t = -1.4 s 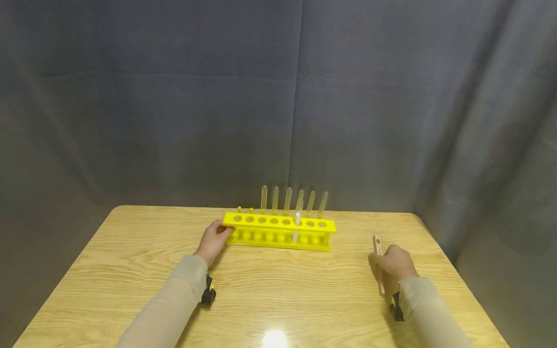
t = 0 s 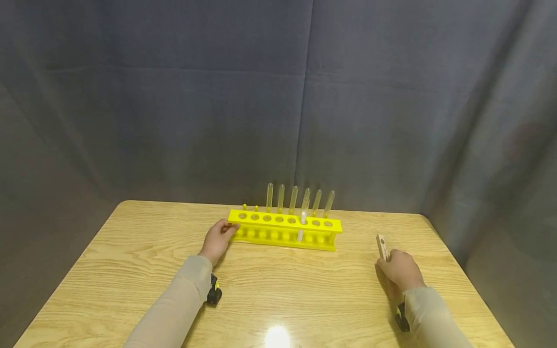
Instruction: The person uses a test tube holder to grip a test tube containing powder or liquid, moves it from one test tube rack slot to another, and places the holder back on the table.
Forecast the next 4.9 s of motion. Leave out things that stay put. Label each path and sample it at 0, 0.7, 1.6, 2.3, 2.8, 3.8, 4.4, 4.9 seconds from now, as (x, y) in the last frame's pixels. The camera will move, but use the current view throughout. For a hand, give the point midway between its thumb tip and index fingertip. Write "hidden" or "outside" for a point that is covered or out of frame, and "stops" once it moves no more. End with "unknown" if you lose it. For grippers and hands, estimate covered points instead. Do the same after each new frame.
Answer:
wooden test tube holder: (385, 257) (386, 255) (382, 241) (369, 234) (359, 231) (345, 227) (339, 227) (333, 227)
right hand: (380, 257) (381, 258) (376, 241) (364, 233) (355, 231) (343, 229) (338, 229) (333, 229)

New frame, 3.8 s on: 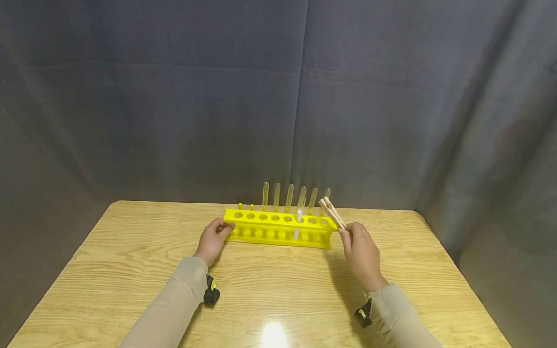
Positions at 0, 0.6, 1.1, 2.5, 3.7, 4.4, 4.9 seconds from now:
wooden test tube holder: (341, 225) (335, 225) (329, 225) (321, 225) (313, 230) stops
right hand: (339, 227) (335, 227) (329, 227) (322, 227) (315, 233) stops

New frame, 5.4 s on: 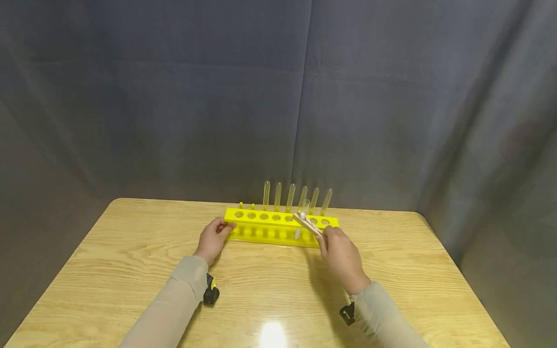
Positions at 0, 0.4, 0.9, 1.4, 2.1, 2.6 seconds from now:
wooden test tube holder: (317, 232) (319, 231) (319, 229) (321, 226) (323, 223) (322, 218)
glass test tube with white powder: (303, 215) (306, 215) (306, 212) (307, 210) (308, 206) (306, 204)
right hand: (319, 234) (321, 234) (321, 232) (323, 229) (324, 226) (324, 223)

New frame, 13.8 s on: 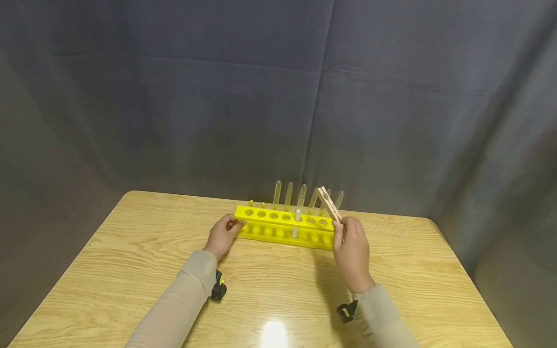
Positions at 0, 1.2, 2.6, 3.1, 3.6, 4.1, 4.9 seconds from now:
wooden test tube holder: (337, 217) (367, 226) (361, 246) (358, 251) (357, 252) stops
right hand: (335, 220) (363, 228) (358, 244) (355, 248) (354, 249) (355, 249) (352, 254)

